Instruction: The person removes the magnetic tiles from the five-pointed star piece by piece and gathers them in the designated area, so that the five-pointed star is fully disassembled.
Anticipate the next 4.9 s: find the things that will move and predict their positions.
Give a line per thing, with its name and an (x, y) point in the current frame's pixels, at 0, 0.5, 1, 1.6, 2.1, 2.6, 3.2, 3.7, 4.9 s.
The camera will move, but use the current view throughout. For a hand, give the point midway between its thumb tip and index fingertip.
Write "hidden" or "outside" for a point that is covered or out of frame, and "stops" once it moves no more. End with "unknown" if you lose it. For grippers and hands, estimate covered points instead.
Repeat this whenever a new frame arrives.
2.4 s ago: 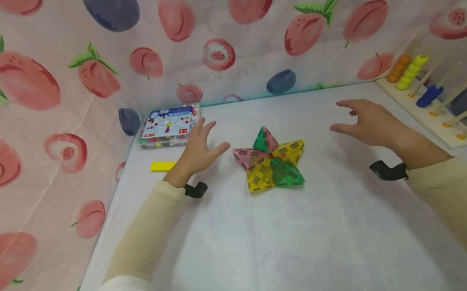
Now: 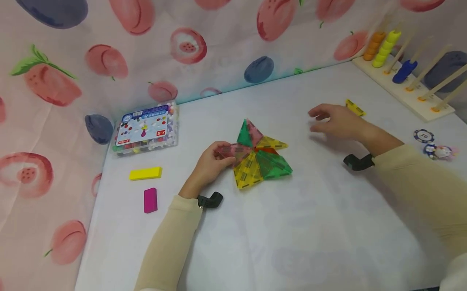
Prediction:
yellow triangular magnetic tile: (271, 143) (271, 143) (264, 139) (317, 110) (325, 109) stops
dark green triangular magnetic tile: (277, 162) (277, 162) (277, 162) (277, 162) (277, 162) (275, 161) (317, 148) (365, 133) (365, 133)
dark green triangular magnetic tile: (270, 170) (270, 170) (270, 170) (270, 170) (270, 170) (270, 170) (270, 170) (270, 170) (318, 155)
right hand: (310, 121) (280, 149) (272, 138) (318, 109) (303, 121) (273, 153) (314, 145) (361, 120) (320, 156)

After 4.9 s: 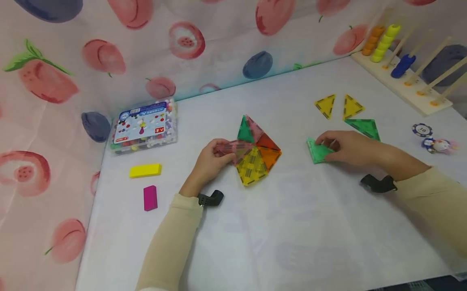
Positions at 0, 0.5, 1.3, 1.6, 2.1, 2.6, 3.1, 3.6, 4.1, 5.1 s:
dark green triangular magnetic tile: (318, 151) (344, 139) stops
yellow triangular magnetic tile: (246, 167) (246, 167) (278, 173) (280, 172) (283, 159) (302, 121) stops
yellow triangular magnetic tile: (258, 169) (258, 169) (278, 162) (283, 165) (283, 165) (283, 165) (282, 165) (283, 165) (288, 164) (276, 164)
long pink triangular magnetic tile: (239, 152) (240, 151) (260, 181) (268, 178) (268, 178) (268, 178) (268, 178) (268, 178) (278, 179) (268, 180)
long pink triangular magnetic tile: (236, 145) (236, 144) (249, 180) (253, 179) (253, 179) (253, 179) (253, 179) (253, 179) (261, 180) (252, 180)
dark green triangular magnetic tile: (245, 131) (245, 131) (236, 166) (237, 165) (240, 166) stops
long pink triangular magnetic tile: (255, 129) (255, 129) (237, 155) stops
red triangular magnetic tile: (266, 142) (266, 142) (253, 149) stops
orange triangular magnetic tile: (270, 157) (270, 157) (268, 149) stops
left hand: (234, 150) (234, 150) (240, 188) (225, 161) (237, 159) stops
right hand: (320, 152) (339, 137) (269, 156) (280, 158) (287, 153) (305, 115) (289, 163) (289, 166) (297, 166) (282, 170)

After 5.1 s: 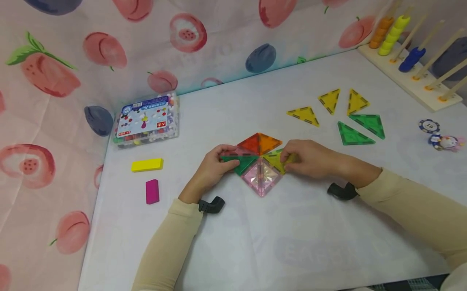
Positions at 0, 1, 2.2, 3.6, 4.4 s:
yellow triangular magnetic tile: (305, 115) (305, 115) (305, 115) (298, 105) (296, 99)
yellow triangular magnetic tile: (277, 160) (279, 153) (277, 151) (319, 144) (319, 144)
left hand: (238, 156) (239, 156) (259, 163) stops
right hand: (284, 166) (284, 159) (280, 151) (305, 113) (300, 97)

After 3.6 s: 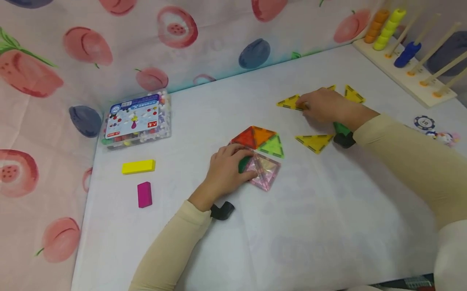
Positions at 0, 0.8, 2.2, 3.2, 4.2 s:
yellow triangular magnetic tile: (314, 142) (314, 142) (292, 114) (297, 114) (297, 114)
long pink triangular magnetic tile: (270, 169) (270, 169) (270, 167) (269, 157) (271, 156)
long pink triangular magnetic tile: (258, 175) (258, 175) (259, 175) (267, 170) (272, 170)
dark green triangular magnetic tile: (244, 163) (243, 164) (243, 166) (251, 183) (251, 182)
orange triangular magnetic tile: (262, 135) (262, 135) (257, 138) (241, 145) (242, 145)
lime green triangular magnetic tile: (272, 146) (272, 146) (268, 149) (253, 145) (254, 145)
left hand: (256, 163) (255, 163) (254, 165) (253, 157) (257, 154)
right hand: (300, 111) (295, 94) (295, 127) (269, 153) (271, 152)

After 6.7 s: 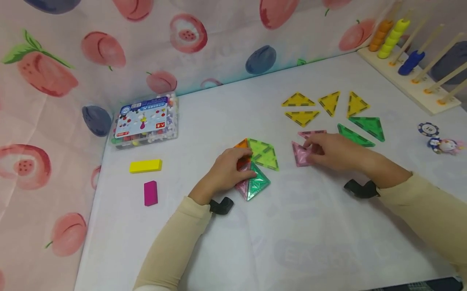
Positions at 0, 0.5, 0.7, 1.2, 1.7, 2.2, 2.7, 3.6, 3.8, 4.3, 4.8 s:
dark green triangular magnetic tile: (257, 183) (262, 181) (266, 180) (268, 179) (267, 175) (267, 172) (264, 165) (264, 170) (264, 170) (265, 172) (275, 165)
long pink triangular magnetic tile: (242, 188) (250, 188) (254, 189) (259, 189) (257, 187) (258, 183) (255, 176) (254, 181) (255, 181) (257, 183) (258, 185)
red triangular magnetic tile: hidden (240, 168) (236, 181) (242, 184) (240, 179) (240, 180) (241, 182) (240, 183) (239, 177) (240, 173) (241, 179)
orange triangular magnetic tile: (242, 145) (237, 151) (231, 161) (238, 172) (234, 166) (234, 166) (233, 167) (234, 168) (235, 167) hidden hidden
lime green triangular magnetic tile: (257, 148) (251, 150) (243, 154) (239, 154) (233, 149) stops
lime green triangular magnetic tile: (268, 158) (265, 156) (259, 156) (255, 155) (248, 148) stops
left hand: (255, 163) (251, 167) (243, 176) (247, 173) (242, 165) (242, 164) (242, 165) (245, 167) (246, 167) stops
right hand: (306, 155) (301, 153) (300, 151) (278, 165) (264, 179) (264, 167) (262, 170) (262, 175) (264, 174) (263, 167) (270, 157)

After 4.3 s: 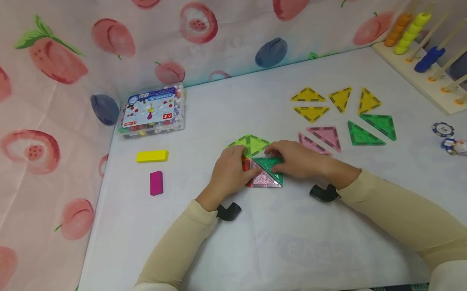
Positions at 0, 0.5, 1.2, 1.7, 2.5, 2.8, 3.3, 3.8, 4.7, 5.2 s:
dark green triangular magnetic tile: (271, 167) (283, 160) (275, 114) stops
long pink triangular magnetic tile: (263, 179) (264, 180) (263, 180) (262, 178) (260, 176) (265, 180) (283, 135) (268, 129) (263, 132) (263, 132)
small pink triangular magnetic tile: hidden (265, 165) (265, 165) (265, 165) (265, 165) (265, 165) (267, 170) (266, 178) (275, 192) (274, 193)
red triangular magnetic tile: (247, 167) (247, 173) (247, 174) (247, 179) (245, 178) (246, 179) (245, 177) (248, 179) (255, 189) (254, 190)
orange triangular magnetic tile: hidden hidden (244, 159) (243, 160) (240, 162) (240, 162) (243, 159) (245, 165) (251, 173) (250, 170)
lime green triangular magnetic tile: (242, 143) (242, 143) (242, 143) (242, 143) (242, 143) (242, 143) (247, 144) (248, 147) (261, 159) (259, 160)
lime green triangular magnetic tile: (258, 145) (258, 145) (258, 145) (258, 145) (258, 145) (258, 145) (261, 145) (262, 150) (276, 161) (274, 163)
left hand: (253, 159) (253, 158) (253, 158) (251, 159) (249, 161) (249, 161) (253, 155) (255, 163) (260, 173) (257, 166)
right hand: (269, 162) (277, 152) (279, 102) (279, 168) (267, 175) (271, 173) (287, 133) (275, 128) (281, 151) (275, 160)

